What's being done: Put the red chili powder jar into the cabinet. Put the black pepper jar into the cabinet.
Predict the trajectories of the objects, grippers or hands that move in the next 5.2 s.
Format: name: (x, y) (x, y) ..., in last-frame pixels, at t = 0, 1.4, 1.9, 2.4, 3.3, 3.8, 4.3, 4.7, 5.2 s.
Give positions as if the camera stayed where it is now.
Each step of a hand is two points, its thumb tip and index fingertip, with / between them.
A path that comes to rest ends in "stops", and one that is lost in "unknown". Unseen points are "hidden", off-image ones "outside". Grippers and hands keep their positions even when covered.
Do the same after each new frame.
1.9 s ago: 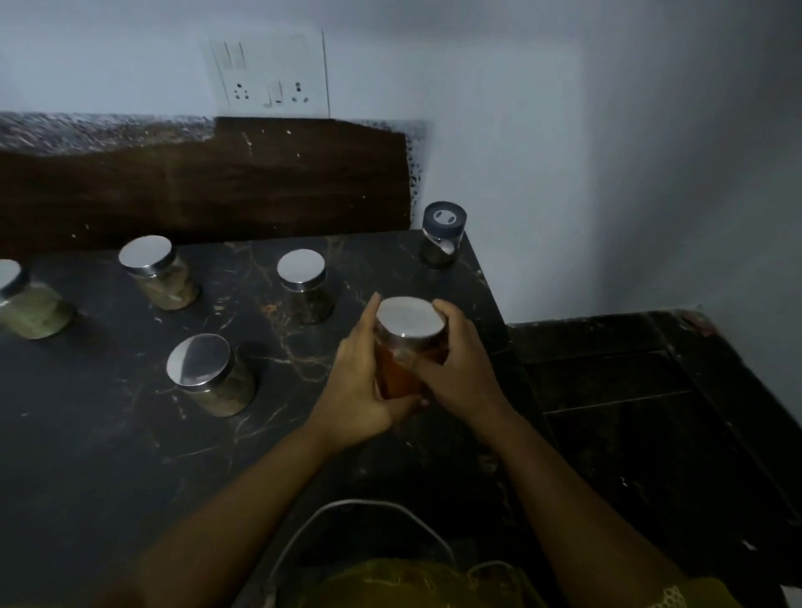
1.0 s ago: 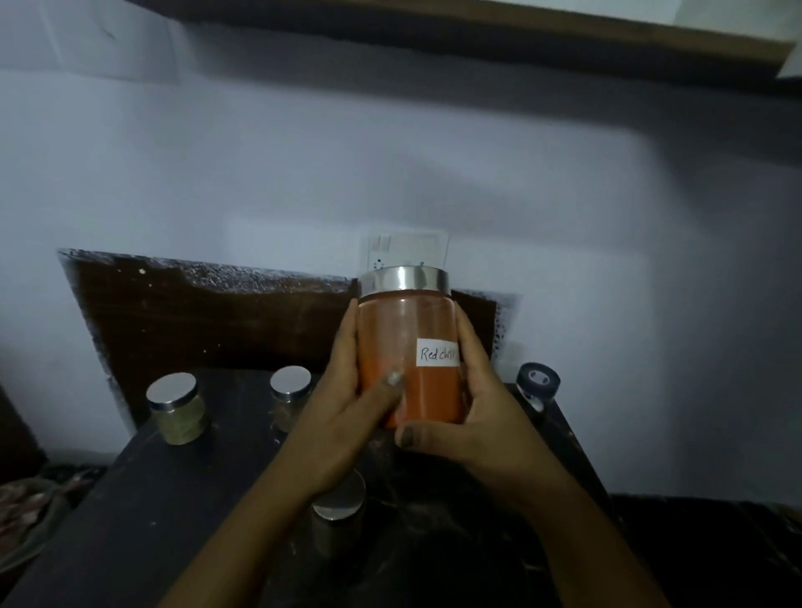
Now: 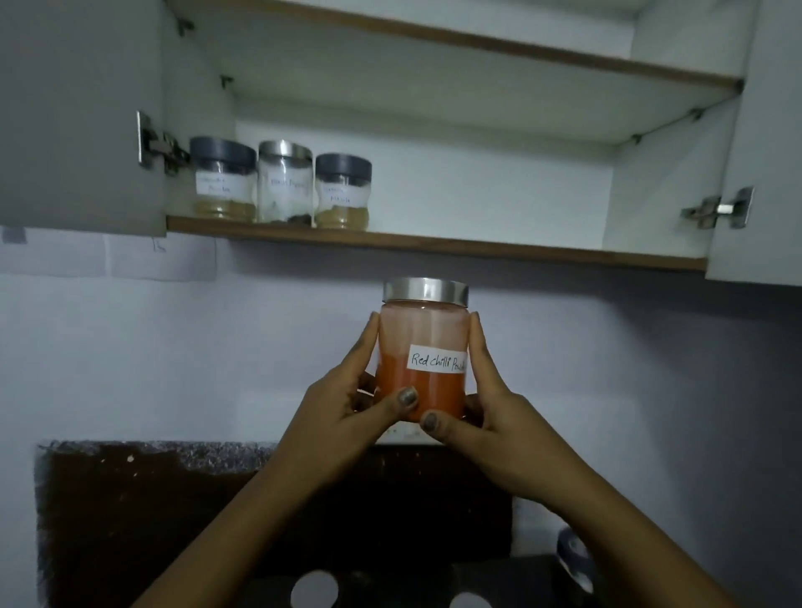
red chili powder jar: (422, 351) (398, 198) stops
black pepper jar with grey lid: (576, 559) (576, 559) (576, 559) (576, 559) (576, 559) (576, 559) (582, 559) (598, 530) (590, 484)
left hand: (424, 375)/(375, 300) (387, 216)/(381, 210) (384, 220)/(379, 216) (457, 361)/(440, 314) outside/(599, 580) (627, 607)/(586, 552) (599, 592)/(563, 535) (621, 558)/(575, 498) (633, 512)/(553, 443)
right hand: (420, 406)/(478, 305) (386, 224)/(417, 207) (384, 228)/(417, 225) (445, 363)/(459, 312) outside/(648, 592) (610, 599)/(614, 552) (587, 585)/(589, 543) (597, 543)/(603, 515) (615, 486)/(611, 458)

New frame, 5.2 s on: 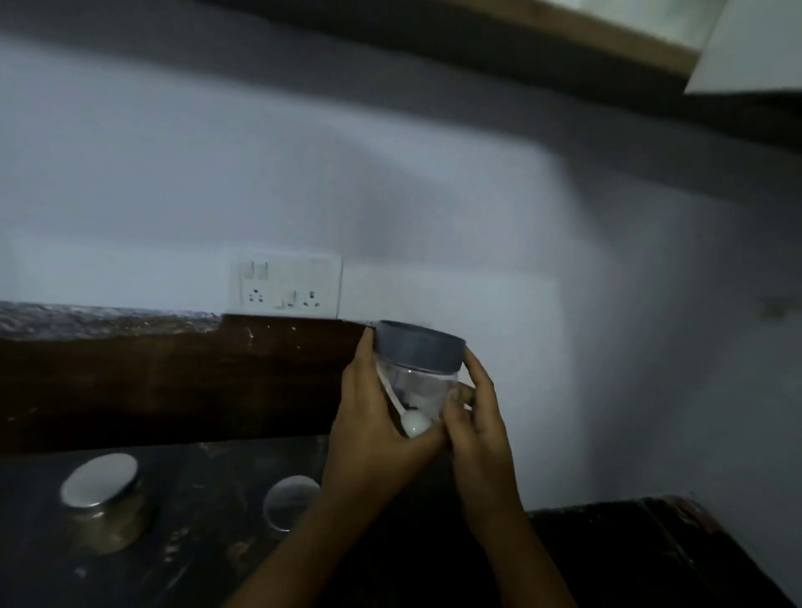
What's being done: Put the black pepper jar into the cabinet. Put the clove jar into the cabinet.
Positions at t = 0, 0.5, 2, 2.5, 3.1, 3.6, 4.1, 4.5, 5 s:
black pepper jar with grey lid: (417, 379) outside outside outside outside outside stops
left hand: (462, 417)/(378, 321) outside outside outside outside outside (349, 358)/(328, 282) (328, 533)/(301, 459) (312, 558)/(274, 489)
right hand: (444, 384)/(459, 345) outside/(33, 316) outside outside outside outside (313, 322)/(349, 256) (311, 509)/(338, 441) (294, 552)/(314, 471)

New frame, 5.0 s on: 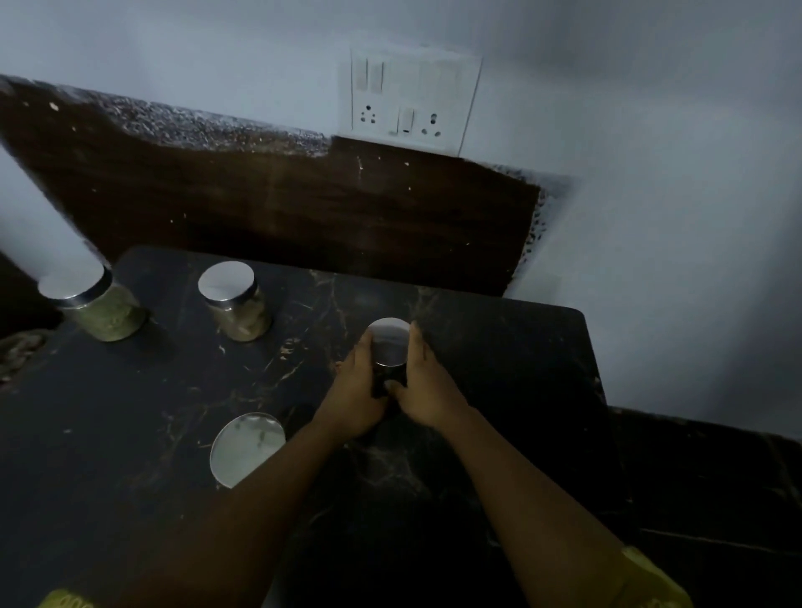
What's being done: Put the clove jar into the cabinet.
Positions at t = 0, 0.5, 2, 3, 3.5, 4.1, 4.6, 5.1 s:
clove jar with steel lid: (390, 355) (395, 327) hidden hidden hidden hidden hidden hidden
left hand: (401, 394)/(370, 325) (411, 364)/(361, 271) unknown
right hand: (384, 384)/(411, 318) (392, 322)/(426, 295) unknown

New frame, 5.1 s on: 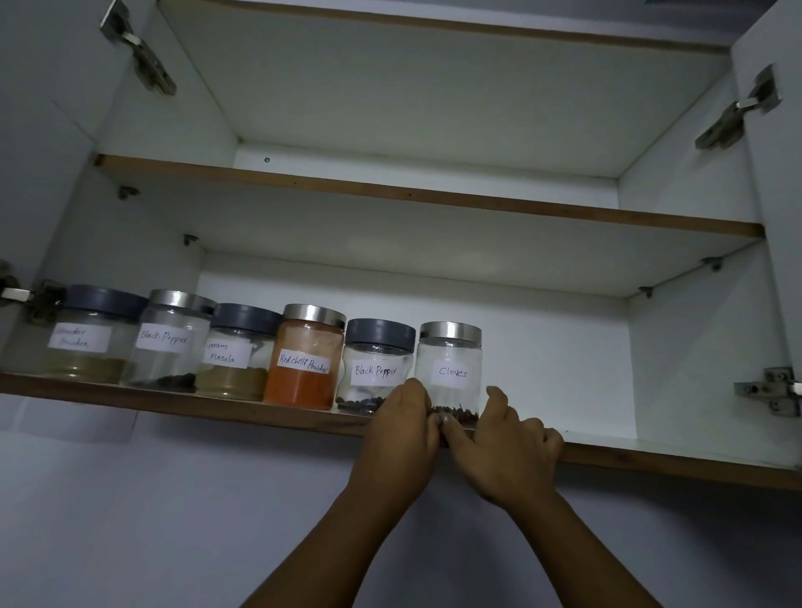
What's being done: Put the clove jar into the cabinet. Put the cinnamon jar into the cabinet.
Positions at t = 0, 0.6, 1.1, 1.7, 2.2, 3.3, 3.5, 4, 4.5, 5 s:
left hand: (434, 402)/(431, 408) outside unknown
right hand: (445, 407)/(489, 386) outside unknown

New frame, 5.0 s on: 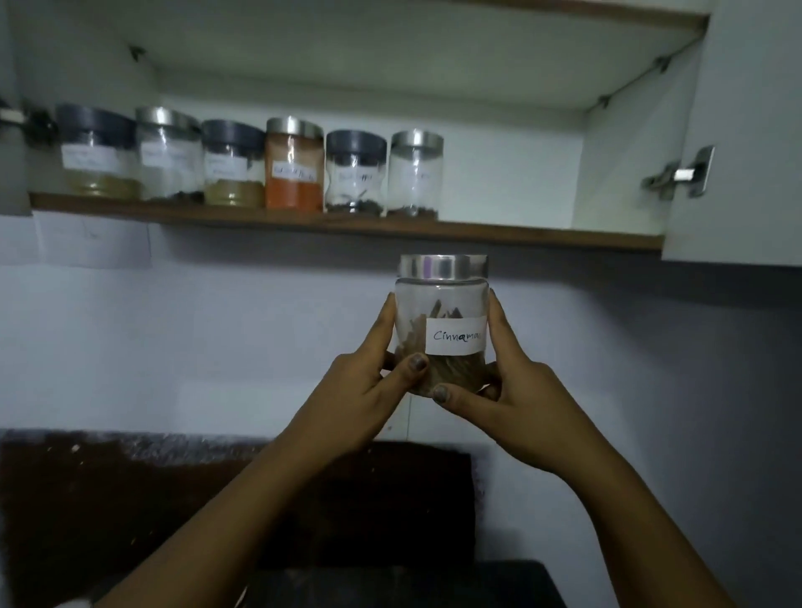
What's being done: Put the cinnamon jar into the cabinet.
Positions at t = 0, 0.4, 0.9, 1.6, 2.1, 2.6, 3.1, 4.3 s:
cinnamon jar with steel lid: (441, 326) (510, 196) (498, 185) (473, 186) stops
cinnamon jar with steel lid: outside outside outside outside outside outside outside (240, 544)
left hand: (429, 347)/(405, 275) (494, 209)/(489, 168) (486, 187)/(485, 169) (468, 201)/(461, 199) (467, 249)/(474, 229) (313, 477)/(309, 442) outside/(179, 578) (262, 573)/(217, 502)
right hand: (425, 382)/(487, 273) (489, 237)/(554, 153) (481, 213)/(525, 155) (470, 204)/(517, 166) (463, 243)/(503, 198) (305, 484)/(315, 413) outside/(245, 543) (220, 561)/(271, 507)

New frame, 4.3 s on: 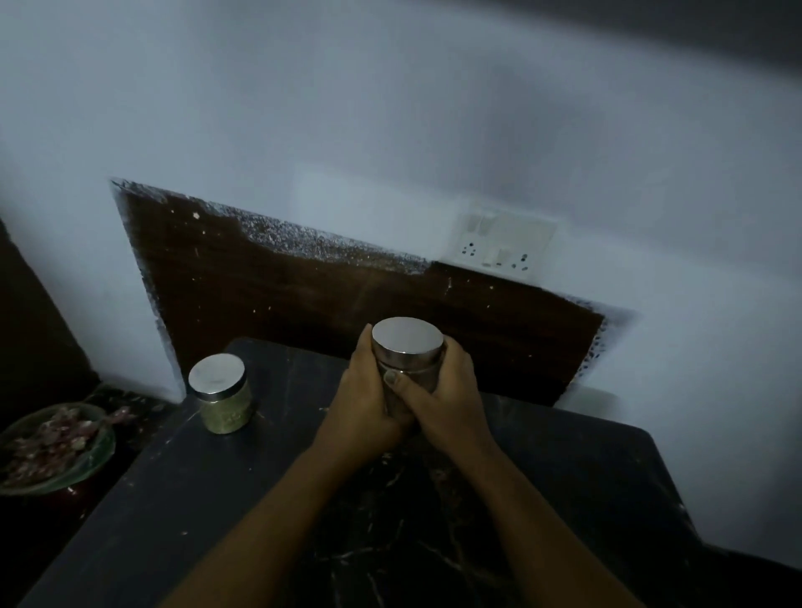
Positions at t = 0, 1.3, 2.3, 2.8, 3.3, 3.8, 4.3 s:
cinnamon jar with steel lid: (407, 364) outside outside outside outside outside outside

